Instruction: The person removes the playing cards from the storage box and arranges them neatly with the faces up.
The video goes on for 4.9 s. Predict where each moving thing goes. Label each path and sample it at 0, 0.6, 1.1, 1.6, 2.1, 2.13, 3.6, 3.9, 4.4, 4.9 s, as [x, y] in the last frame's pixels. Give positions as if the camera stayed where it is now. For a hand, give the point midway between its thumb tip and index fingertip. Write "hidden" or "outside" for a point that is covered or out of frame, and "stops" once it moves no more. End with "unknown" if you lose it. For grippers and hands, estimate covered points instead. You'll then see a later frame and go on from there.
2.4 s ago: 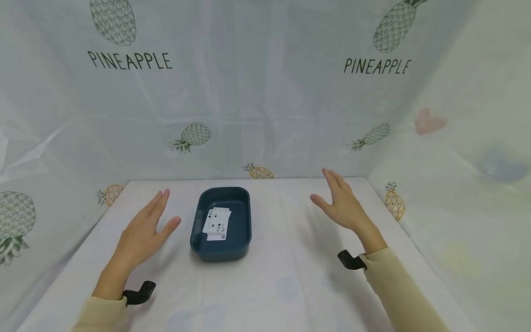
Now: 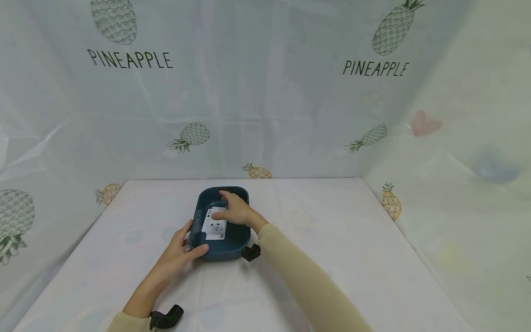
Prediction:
four of spades playing card: [213, 221] [213, 221] [213, 220] [213, 220] [212, 220] [213, 220] [214, 215] [214, 214] [215, 209] [252, 190]
right hand: [214, 205] [211, 215] [213, 221] [216, 223] [214, 222] [214, 222] [216, 214] [216, 214] [218, 209] [255, 190]

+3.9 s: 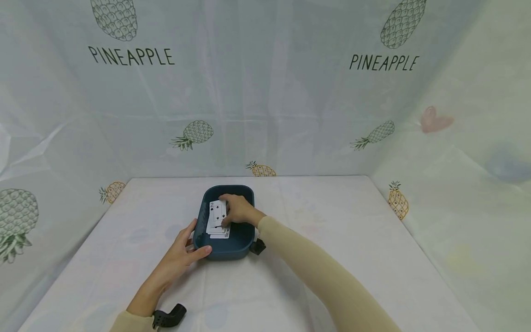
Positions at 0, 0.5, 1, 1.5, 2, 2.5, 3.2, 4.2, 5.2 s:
four of spades playing card: [217, 213] [219, 208] [255, 189] [281, 198] [282, 205] stops
right hand: [219, 213] [221, 208] [258, 189] [286, 198] [287, 205] [285, 207] [281, 199] [216, 209] [219, 220]

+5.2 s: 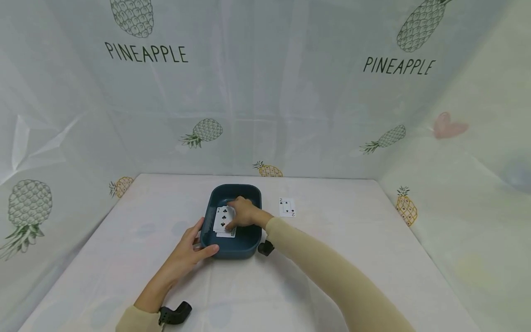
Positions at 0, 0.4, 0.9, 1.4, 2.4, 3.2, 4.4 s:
three of spades playing card: [222, 219] [222, 218] [222, 217] [222, 215] [230, 206] [300, 199] [304, 207]
right hand: [225, 218] [226, 221] [225, 219] [225, 216] [233, 207] [305, 200] [309, 209]

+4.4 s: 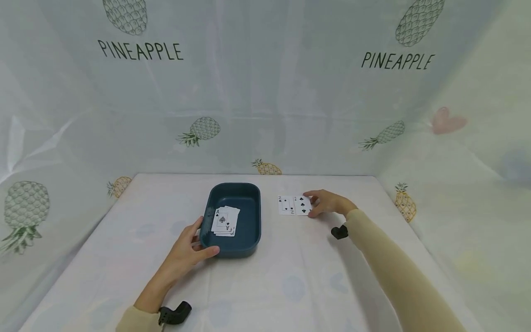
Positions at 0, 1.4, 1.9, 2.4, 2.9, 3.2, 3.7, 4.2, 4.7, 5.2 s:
ace of spades playing card: [222, 219] [222, 219] [222, 219] [222, 219] [220, 221] [220, 221] [221, 222] [222, 218] [249, 202] [312, 200]
right hand: [309, 207] [293, 194] [232, 209] [221, 215] [219, 221] [220, 221] [221, 223] [221, 219] [249, 204] [314, 203]

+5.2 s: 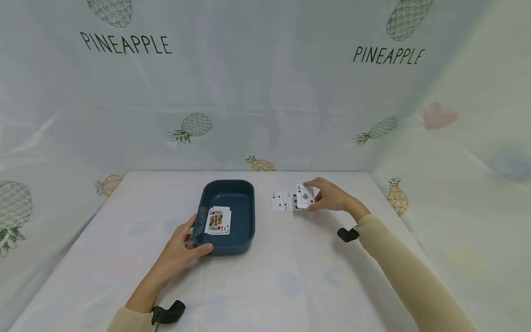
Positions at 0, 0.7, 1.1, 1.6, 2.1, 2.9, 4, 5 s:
right hand: [307, 199] [316, 204] [315, 204] [314, 204] [300, 188] [218, 214] [214, 223] [214, 221]

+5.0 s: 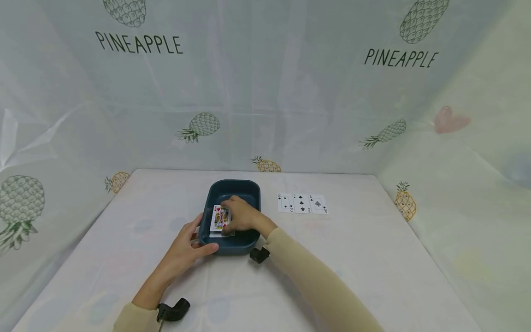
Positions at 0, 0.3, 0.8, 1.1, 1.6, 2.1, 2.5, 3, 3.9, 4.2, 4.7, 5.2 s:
king of hearts playing card: [220, 218] [222, 219] [222, 221] [221, 221] [223, 218] [224, 217] [224, 216] [224, 215] [219, 224] [220, 224] [236, 208] [309, 191]
right hand: [220, 221] [221, 221] [220, 224] [219, 224] [221, 221] [222, 218] [222, 218] [223, 215] [219, 226] [220, 227] [237, 210] [312, 194]

